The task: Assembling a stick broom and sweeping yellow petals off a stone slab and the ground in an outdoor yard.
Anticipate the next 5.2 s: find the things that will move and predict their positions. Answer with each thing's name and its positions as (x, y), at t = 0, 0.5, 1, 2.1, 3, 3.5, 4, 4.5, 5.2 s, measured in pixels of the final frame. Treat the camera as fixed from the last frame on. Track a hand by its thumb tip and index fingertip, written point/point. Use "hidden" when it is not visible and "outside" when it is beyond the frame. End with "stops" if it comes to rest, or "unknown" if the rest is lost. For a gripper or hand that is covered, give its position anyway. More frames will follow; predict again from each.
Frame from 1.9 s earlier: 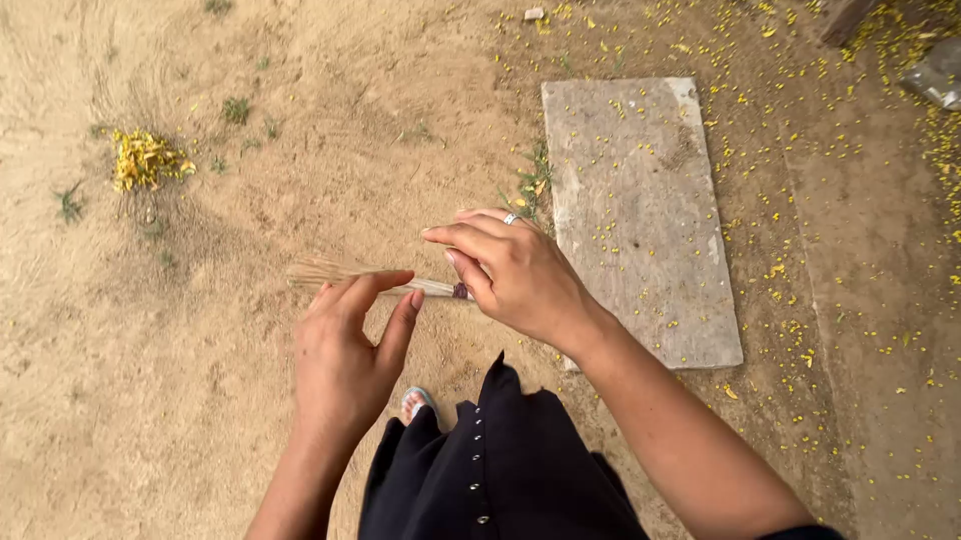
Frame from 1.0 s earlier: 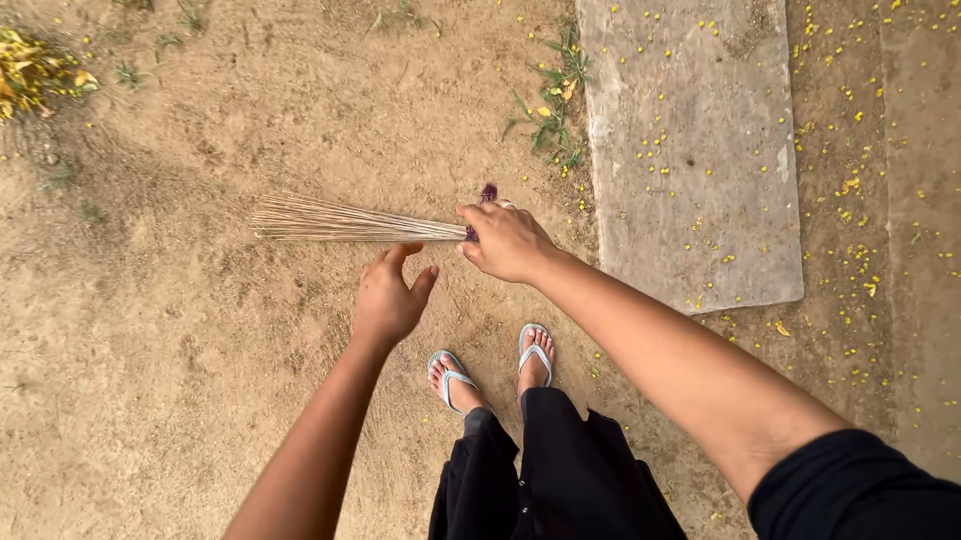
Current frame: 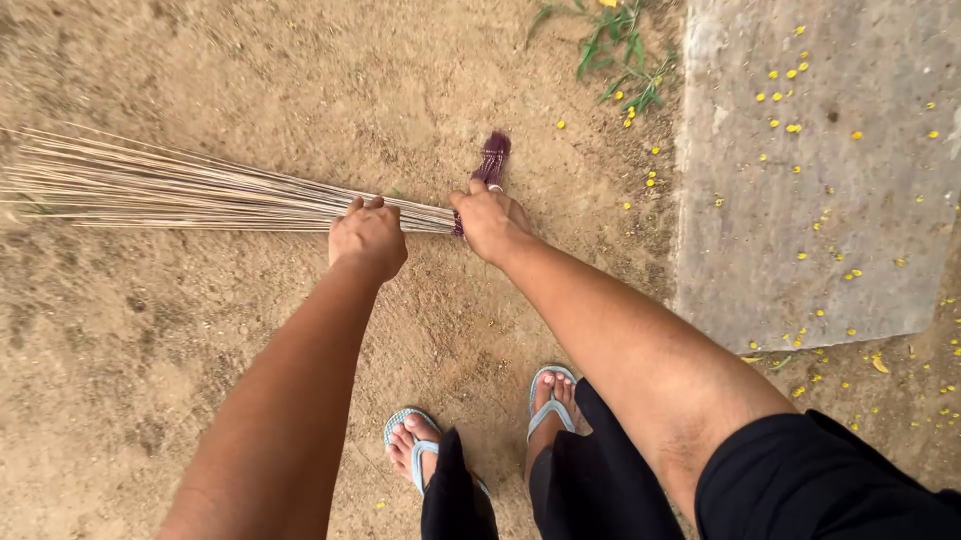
stick broom tied with maroon cloth: (293, 202) (309, 176) (337, 163) (322, 143) hidden hidden hidden hidden hidden
left hand: (393, 234)/(387, 215) (394, 245)/(398, 164) (393, 229)/(408, 148) (424, 231)/(413, 142) (435, 99)/(440, 18) unknown
right hand: (477, 216)/(455, 202) (504, 195)/(485, 186) (505, 185)/(489, 177) (500, 199)/(489, 164) (343, 52)/(351, 2) unknown

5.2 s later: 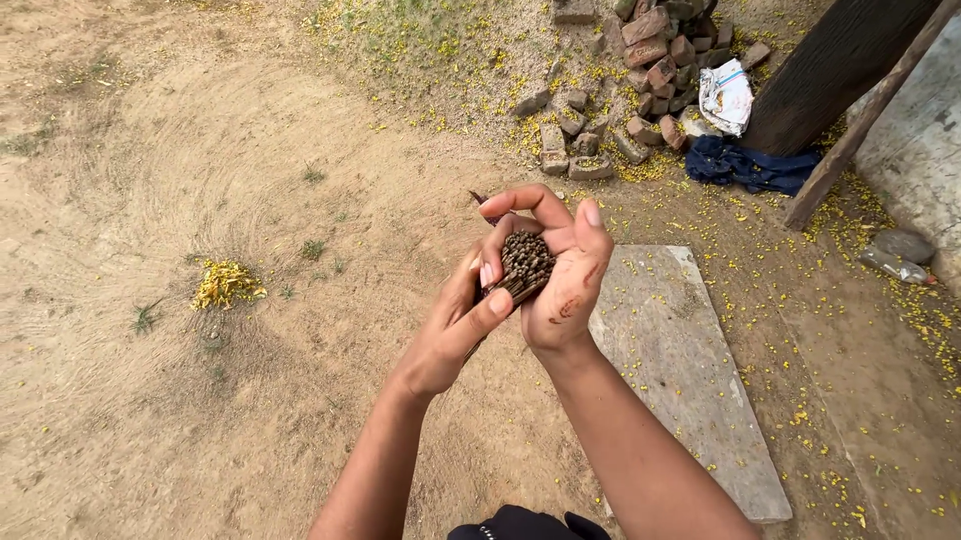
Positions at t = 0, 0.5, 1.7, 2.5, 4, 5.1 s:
stick broom tied with maroon cloth: (521, 270) (499, 286) (499, 296) (501, 296) (416, 337) (497, 145)
left hand: (505, 298)/(512, 260) (488, 280)/(507, 253) (529, 318)/(507, 284) (527, 306)/(492, 255) (504, 333)/(496, 302) (527, 161)/(525, 140)
right hand: (594, 204)/(492, 214) (586, 235)/(455, 200) (523, 209)/(499, 255) (517, 232)/(504, 263) (465, 300)/(467, 281) (540, 119)/(534, 108)

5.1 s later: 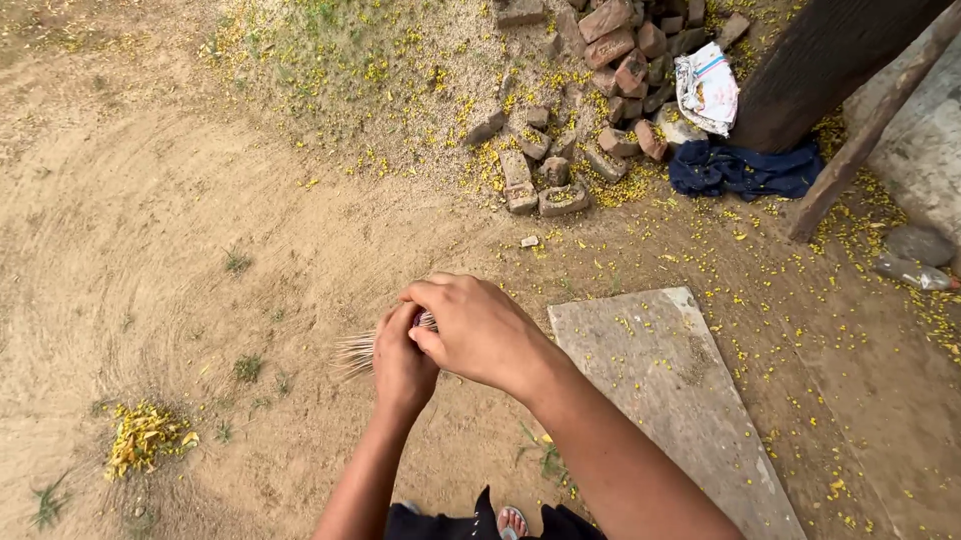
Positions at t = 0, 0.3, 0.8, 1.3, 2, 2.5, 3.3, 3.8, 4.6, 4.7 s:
stick broom tied with maroon cloth: (372, 348) (418, 235) (429, 149) (421, 88) (448, 38) (468, 14) (486, 58) (468, 87) (457, 75) (455, 74)
left hand: (431, 331)/(424, 298) (425, 255)/(418, 224) (439, 179)/(435, 166) (463, 131)/(475, 116) (482, 84)/(492, 70) (484, 65)/(492, 56) (475, 104)/(495, 87) (465, 136)/(490, 117) (453, 121)/(482, 101) (449, 121)/(480, 100)
right hand: (419, 328)/(410, 302) (410, 236)/(391, 198) (415, 125)/(410, 100) (464, 77)/(466, 74) (475, 48)/(501, 46) (481, 56)/(500, 45) (475, 107)/(497, 114) (462, 135)/(487, 137) (447, 126)/(467, 132) (445, 124)/(467, 130)

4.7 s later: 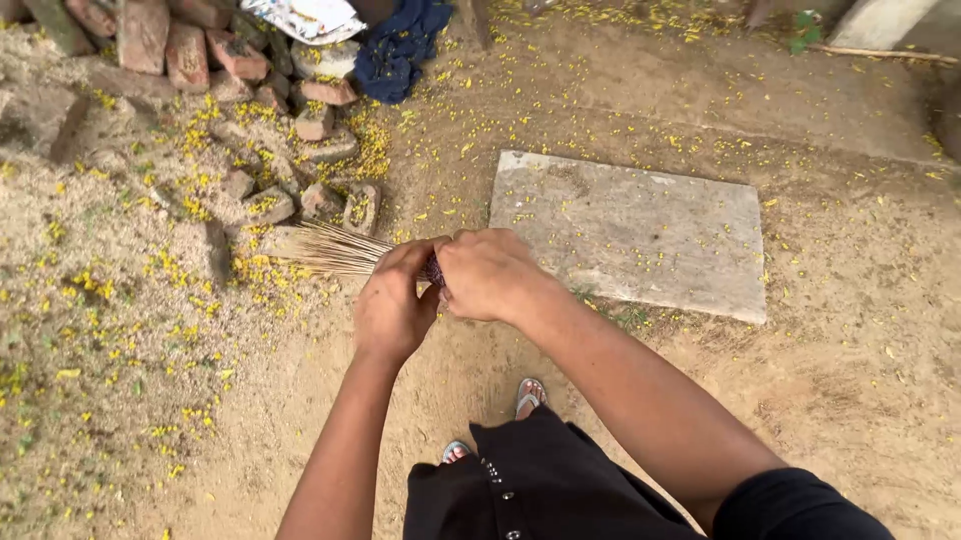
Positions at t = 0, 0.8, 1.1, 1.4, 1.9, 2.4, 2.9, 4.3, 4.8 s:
stick broom tied with maroon cloth: (372, 255) (860, 246) outside outside outside outside (925, 277) (448, 274) (392, 281)
left hand: (433, 290)/(438, 239) (769, 270)/(813, 210) (924, 330)/outside outside outside outside (927, 328)/outside (521, 295)/(519, 268) (383, 289)/(375, 274)
right hand: (448, 297)/(464, 273) (843, 218)/(916, 212) outside outside outside outside outside (532, 283)/(528, 234) (422, 296)/(428, 285)

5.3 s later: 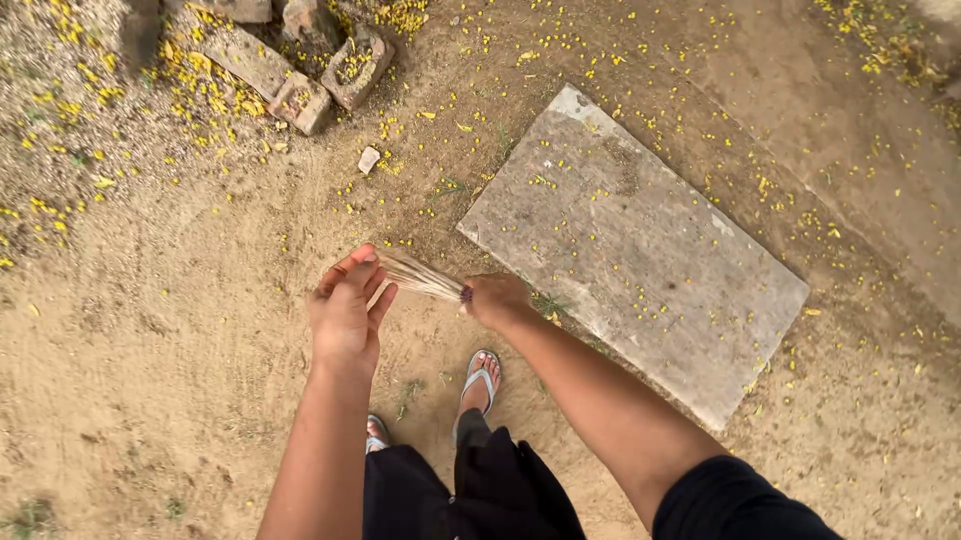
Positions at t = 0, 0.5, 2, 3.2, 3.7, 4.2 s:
stick broom tied with maroon cloth: (432, 280) (439, 218) (398, 198) (521, 167) (533, 189) (543, 216)
left hand: (368, 262)/(367, 252) (384, 243)/(382, 238) (350, 199)/(353, 195) (379, 202)/(380, 193) (401, 207)/(399, 195) (463, 212)/(459, 201)
right hand: (468, 307)/(464, 293) (475, 270)/(484, 243) (422, 247)/(434, 229) (525, 218)/(540, 196) (556, 216)/(564, 207) (571, 256)/(577, 243)

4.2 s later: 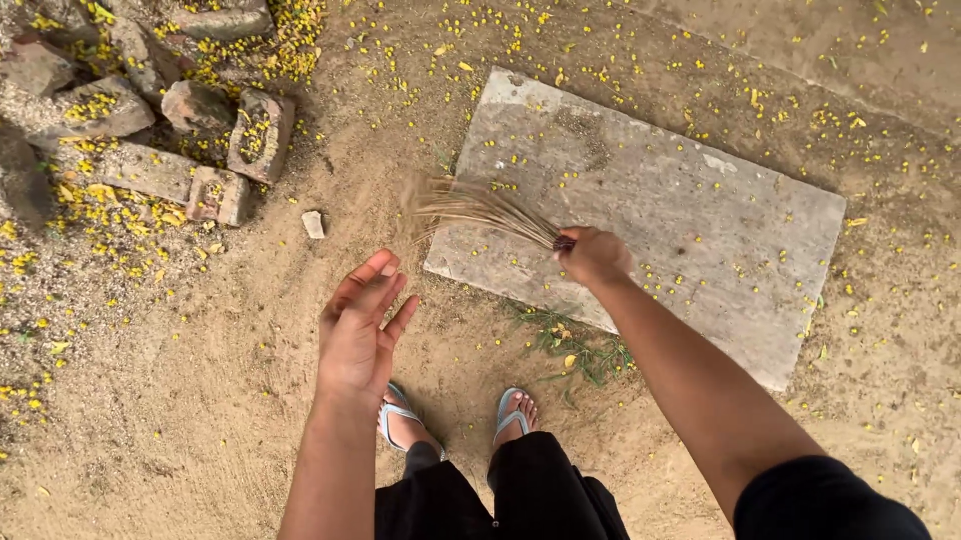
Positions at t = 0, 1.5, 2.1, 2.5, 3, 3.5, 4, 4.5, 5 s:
stick broom tied with maroon cloth: (510, 219) (576, 298) (575, 336) (576, 360) (526, 359) (634, 368) (570, 419) (550, 416) (513, 443)
left hand: (387, 275)/(386, 257) (425, 350)/(436, 323) (475, 384)/(482, 353) (487, 385)/(493, 354) (539, 412)/(539, 381) (536, 412)/(532, 383) (531, 420)/(527, 395) (532, 433)/(527, 398) (533, 468)/(531, 433)
right hand: (552, 255)/(556, 237) (553, 377)/(569, 360) (548, 404)/(581, 391) (544, 428)/(560, 417) (523, 419)/(549, 394) (601, 431)/(627, 417) (558, 492)/(585, 479) (546, 486)/(544, 474) (519, 508)/(539, 485)

